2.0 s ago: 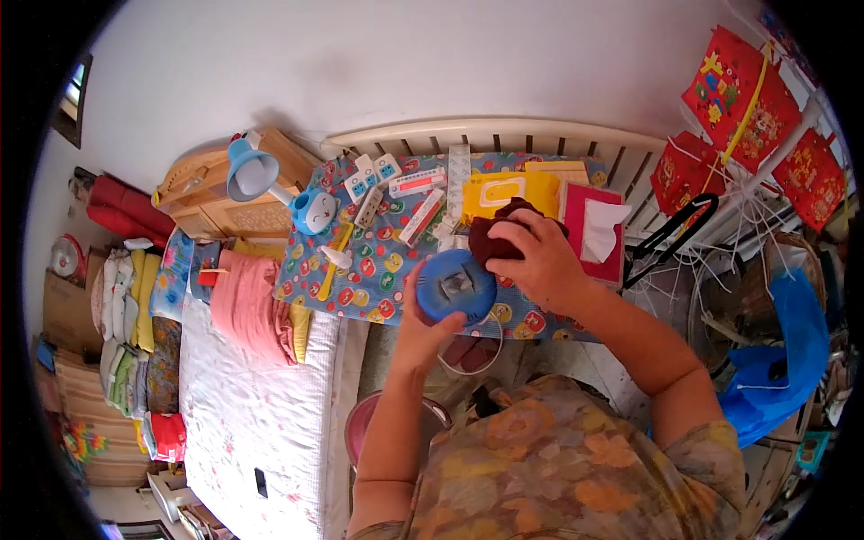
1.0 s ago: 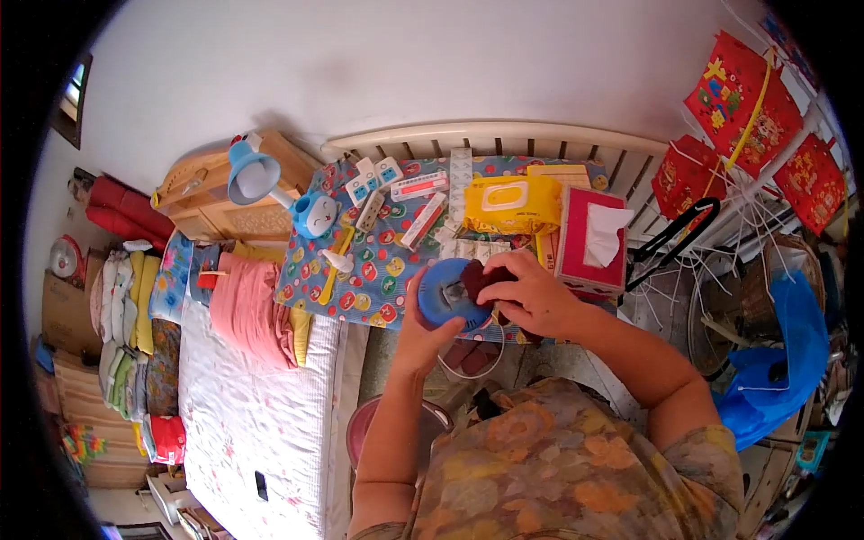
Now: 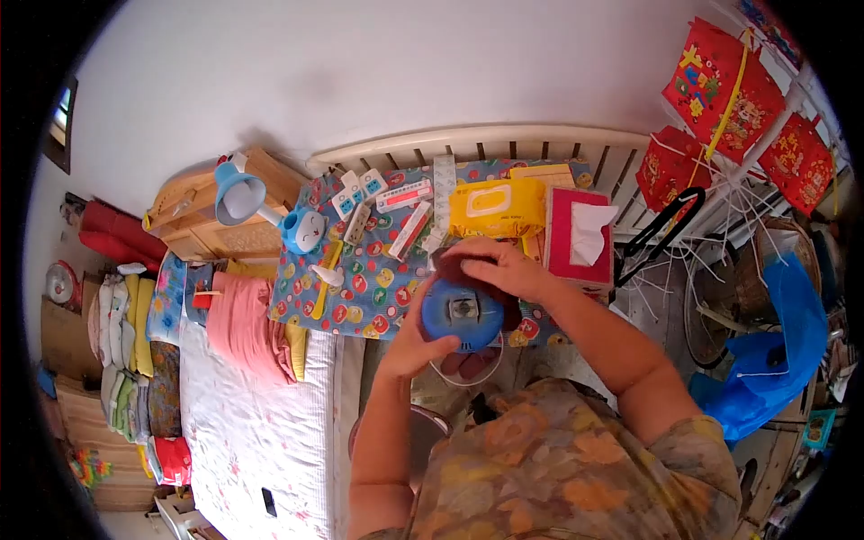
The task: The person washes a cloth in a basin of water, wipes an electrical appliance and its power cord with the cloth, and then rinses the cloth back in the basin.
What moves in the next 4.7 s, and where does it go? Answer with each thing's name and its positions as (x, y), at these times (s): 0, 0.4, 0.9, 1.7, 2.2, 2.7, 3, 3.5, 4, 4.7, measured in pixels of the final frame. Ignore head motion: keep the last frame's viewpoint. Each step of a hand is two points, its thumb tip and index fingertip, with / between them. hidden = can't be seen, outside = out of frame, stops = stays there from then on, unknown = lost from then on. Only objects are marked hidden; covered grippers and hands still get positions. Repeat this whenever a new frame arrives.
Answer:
round blue electrical appliance: (462, 313) (448, 298) (468, 314) (445, 311) (466, 328) (402, 323) (378, 339) (386, 339) (381, 334) (397, 313)
dark maroon cloth: (486, 281) (479, 296) (502, 293) (475, 299) (488, 297) (498, 299) (499, 291) (455, 307) (472, 287) (482, 332)
left hand: (460, 342)/(439, 277) (451, 324)/(420, 273) (450, 343)/(442, 272) (441, 324)/(418, 294) (460, 340)/(442, 295) (367, 335)/(386, 303) (344, 341)/(369, 305) (345, 343)/(378, 297) (337, 331)/(383, 284) (364, 312)/(395, 273)
right hand: (466, 270)/(448, 258) (484, 297)/(478, 271) (480, 285)/(466, 269) (472, 299)/(464, 276) (455, 284)/(445, 272) (498, 256)/(481, 250) (509, 250)/(481, 248) (462, 330)/(428, 291) (452, 249)/(436, 258) (463, 328)/(450, 326)

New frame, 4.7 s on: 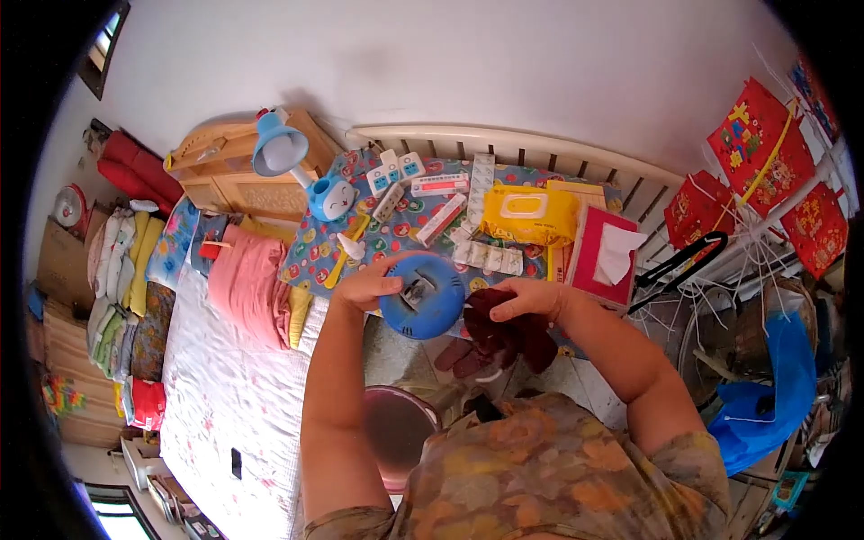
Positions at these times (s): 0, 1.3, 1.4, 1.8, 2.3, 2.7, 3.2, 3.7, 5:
round blue electrical appliance: (421, 296) (439, 288) (440, 287) (444, 287) (444, 287) (434, 292) stops
dark maroon cloth: (506, 328) (474, 355) (474, 358) (494, 380) (529, 404) (522, 406) (505, 375) (475, 360) (485, 375)
white power cord with plug: (489, 378) hidden hidden (466, 336) (489, 354) (488, 356) (470, 367) (453, 374) (461, 364)
left hand: (400, 285)/(431, 255) (460, 303)/(426, 267) (460, 307)/(424, 270) (464, 307)/(426, 269) (460, 304)/(424, 271) (486, 353)/(487, 355) (471, 356)/(477, 360) (455, 359)/(457, 364) (446, 321)/(450, 328)
right hand: (491, 320)/(474, 317) (452, 334)/(458, 326) (453, 335)/(460, 327) (476, 368)/(478, 362) (516, 402)/(518, 389) (515, 401)/(509, 392) (506, 341)/(491, 351) (453, 329)/(452, 344) (461, 365)/(468, 361)

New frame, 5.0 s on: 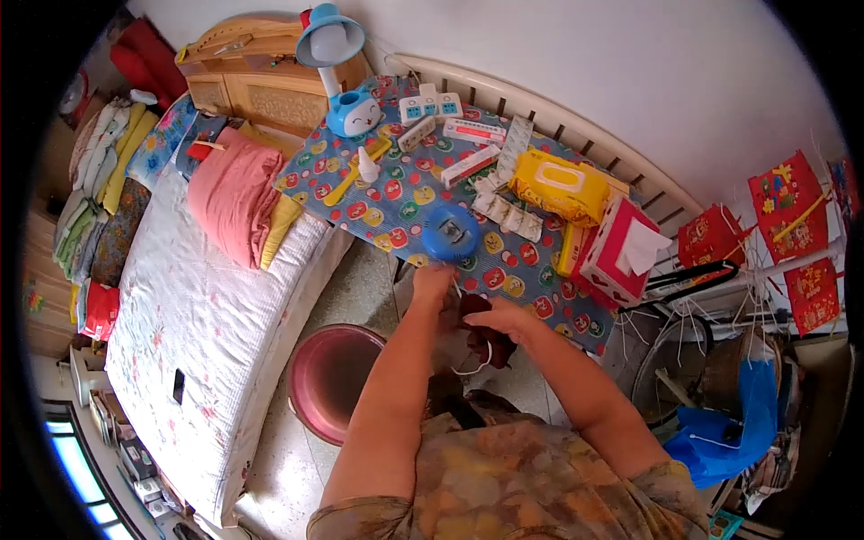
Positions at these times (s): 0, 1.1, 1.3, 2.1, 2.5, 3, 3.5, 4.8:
dark maroon cloth: (486, 335) (563, 399) (565, 398) (606, 411) (631, 430) (643, 441) (624, 466) (621, 435)
white power cord with plug: (466, 317) (505, 327) (507, 329) (557, 336) (568, 334) (585, 331) (639, 326) (618, 333)
left hand: (451, 269)/(453, 277) (455, 267)/(460, 280) (510, 333)/(516, 339) (537, 298)/(544, 306) (529, 278)/(537, 285) (498, 226)/(508, 233) (581, 373)/(580, 368) (614, 362)/(618, 364)
right hand: (465, 319)/(468, 317) (554, 399)/(551, 387) (556, 398)/(551, 388) (598, 414)/(595, 399) (624, 429)/(622, 421) (639, 436)/(638, 429) (631, 455)/(624, 446) (661, 417)/(631, 406)

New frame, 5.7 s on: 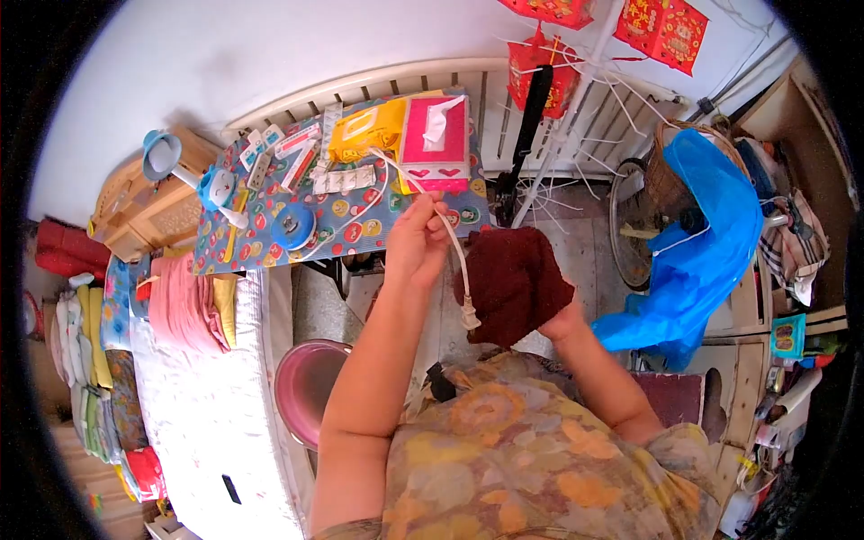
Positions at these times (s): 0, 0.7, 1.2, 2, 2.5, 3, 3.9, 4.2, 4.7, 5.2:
dark maroon cloth: (513, 283) (494, 298) (495, 281) (491, 260) (446, 293) (448, 281) (423, 277) (415, 252) (397, 294) (381, 310)
white power cord with plug: (400, 167) (423, 167) (443, 140) (438, 149) (429, 153) (428, 156) (409, 184) (412, 184) (398, 214) (379, 334)
left hand: (425, 193)/(436, 194) (466, 196)/(472, 199) (458, 280)/(454, 278) (466, 334)/(454, 337) (444, 326)/(431, 324) (436, 344)/(425, 336) (391, 393)/(389, 396) (360, 433)/(362, 433) (390, 359)/(372, 338) (377, 379)/(380, 388)
right hand: (547, 270)/(522, 256) (502, 291)/(483, 272) (498, 271)/(494, 250) (497, 243)/(493, 234) (449, 297)/(446, 278) (454, 261)/(453, 249) (429, 250)/(428, 240) (413, 232)/(414, 224) (394, 277)/(394, 265) (373, 282)/(374, 276)

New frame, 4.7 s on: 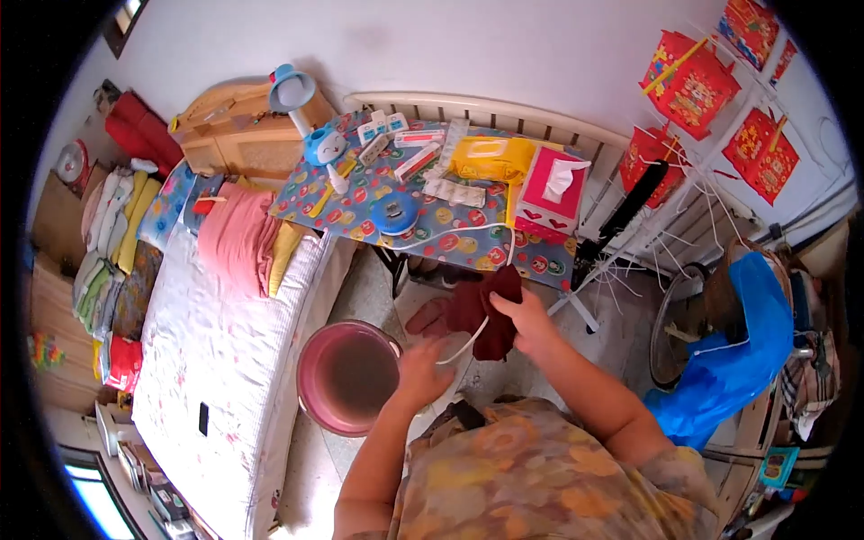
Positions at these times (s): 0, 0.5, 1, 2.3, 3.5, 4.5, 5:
dark maroon cloth: (486, 310) (465, 319) (427, 297) (407, 287) (583, 396) (579, 374) (596, 372)
white power cord with plug: (512, 243) (463, 338) (422, 321) (332, 327) (387, 254) (494, 322) (483, 307)
left hand: (452, 365)/(443, 341) (444, 377)/(441, 386) (374, 442)/(378, 457) (244, 490)/(266, 501) (453, 150)/(447, 139) (553, 280)/(557, 284) (559, 350)/(554, 355)
right hand: (491, 295)/(491, 285) (470, 292)/(469, 287) (427, 264)/(431, 262) (397, 251)/(412, 255) (601, 383)/(593, 380) (598, 363)/(592, 358) (621, 366)/(613, 357)

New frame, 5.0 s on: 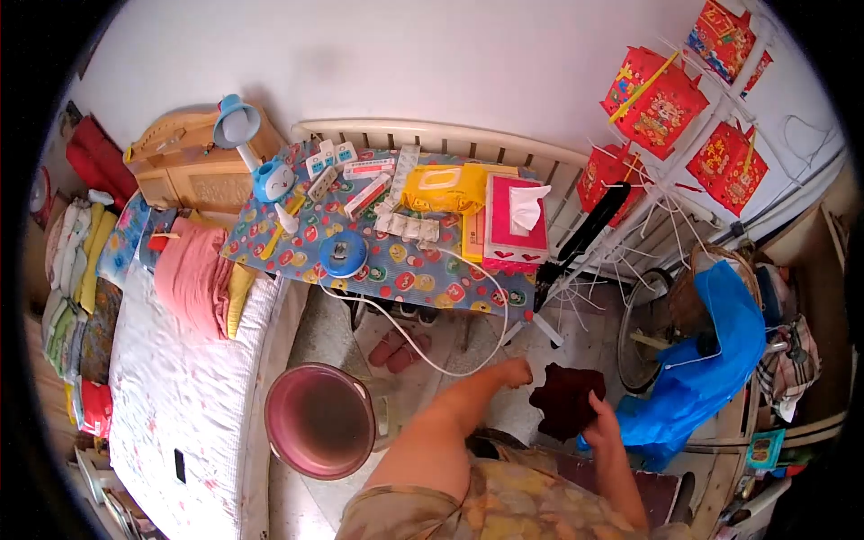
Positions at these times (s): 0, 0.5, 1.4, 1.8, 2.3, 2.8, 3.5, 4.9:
dark maroon cloth: (567, 400) (559, 383) (451, 388) (403, 418) (308, 442) (312, 435) (297, 425) (309, 426)
left hand: (527, 378)/(522, 383) (536, 356)/(546, 365) (430, 386)/(437, 372) (358, 424)/(367, 417) (279, 433)/(289, 439) (284, 435)/(288, 425) (300, 446)/(294, 430) (287, 415)/(293, 407)
right hand: (592, 392)/(583, 382) (599, 369)/(577, 362) (473, 374)/(462, 364) (437, 391)/(427, 388) (313, 426)/(312, 423) (314, 413)/(304, 411) (298, 423)/(295, 402) (332, 428)/(335, 421)

